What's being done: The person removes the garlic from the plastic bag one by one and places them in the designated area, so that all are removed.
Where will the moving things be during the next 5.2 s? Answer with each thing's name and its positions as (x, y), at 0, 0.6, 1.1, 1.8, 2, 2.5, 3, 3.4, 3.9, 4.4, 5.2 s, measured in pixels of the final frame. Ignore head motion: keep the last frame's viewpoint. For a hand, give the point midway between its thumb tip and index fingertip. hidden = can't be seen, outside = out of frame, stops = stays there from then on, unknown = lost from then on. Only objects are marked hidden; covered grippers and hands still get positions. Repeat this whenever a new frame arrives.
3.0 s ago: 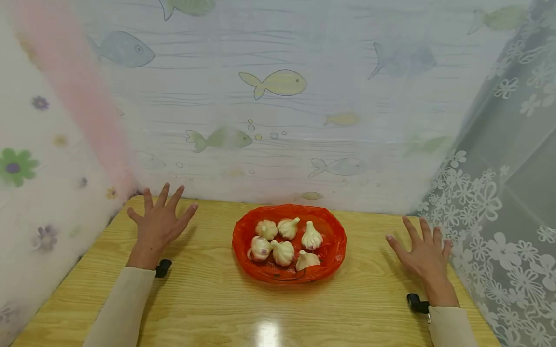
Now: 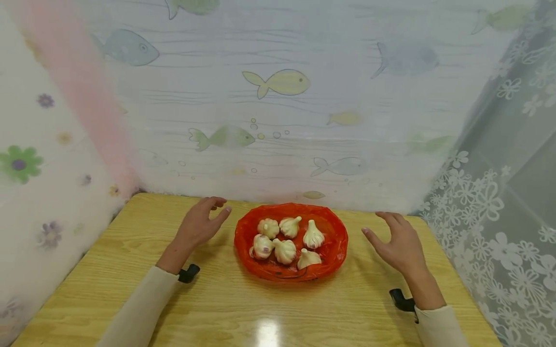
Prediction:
left hand: (226, 206) (235, 211) (243, 217) (244, 223) stops
right hand: (367, 223) (358, 219) (345, 218) (328, 216) (320, 219) (308, 226) (301, 235) (301, 237) (303, 239) (303, 237) (309, 234)

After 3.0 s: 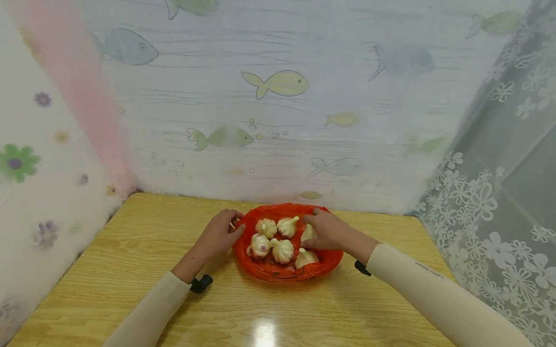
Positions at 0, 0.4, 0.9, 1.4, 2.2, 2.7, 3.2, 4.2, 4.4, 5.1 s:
white garlic bulb: (310, 235) (310, 236) (310, 236) (311, 236) (316, 230) (322, 225) (330, 220) (353, 214) (356, 214) (360, 221)
right hand: (299, 235) (298, 237) (300, 239) (301, 237) (306, 234) (311, 229) (318, 224) (342, 213) (346, 213) (349, 219)

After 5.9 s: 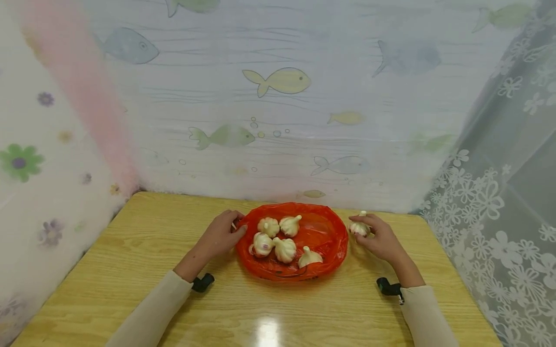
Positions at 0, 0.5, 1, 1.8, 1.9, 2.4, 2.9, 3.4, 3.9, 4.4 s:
right hand: (350, 227) (349, 229) (349, 229) (354, 225) (355, 225) (360, 221) (357, 218) (349, 219) (328, 231) (313, 242)

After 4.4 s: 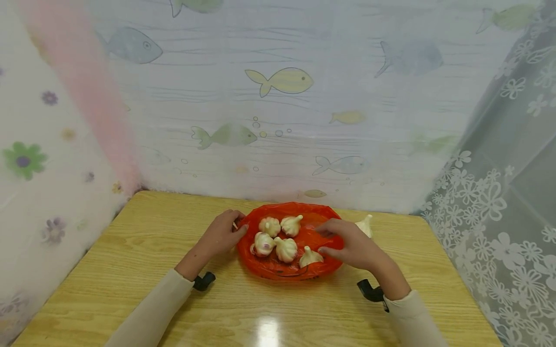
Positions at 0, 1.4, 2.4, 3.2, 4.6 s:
white garlic bulb: (310, 256) (309, 258) (309, 255) (313, 245) (355, 225)
right hand: (314, 242) (305, 262) (301, 264) (306, 252) (345, 230)

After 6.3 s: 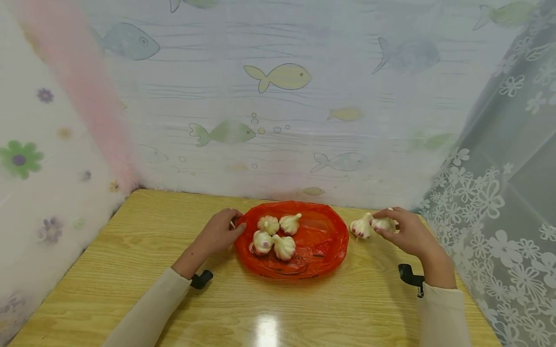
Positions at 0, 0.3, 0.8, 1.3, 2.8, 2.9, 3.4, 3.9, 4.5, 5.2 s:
right hand: (372, 224) (372, 227) (373, 232) (374, 235) (374, 217) (372, 216) (355, 215) (332, 222) (309, 233) (283, 243)

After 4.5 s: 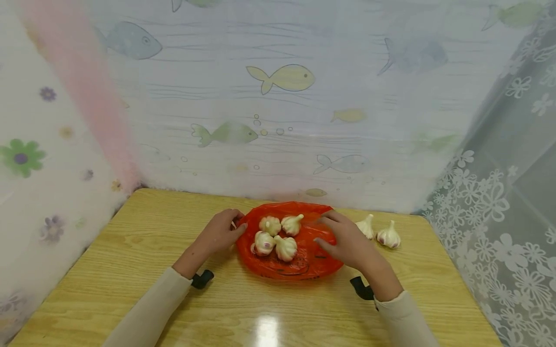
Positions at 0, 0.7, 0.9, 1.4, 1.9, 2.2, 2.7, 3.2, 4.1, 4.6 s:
white garlic bulb: (286, 248) (286, 248) (286, 248) (286, 249) (286, 248) (286, 248) (287, 247) (292, 244) (320, 224) (337, 217)
right hand: (311, 234) (285, 245) (279, 246) (276, 254) (276, 255) (277, 255) (279, 254) (283, 250) (309, 230) (326, 222)

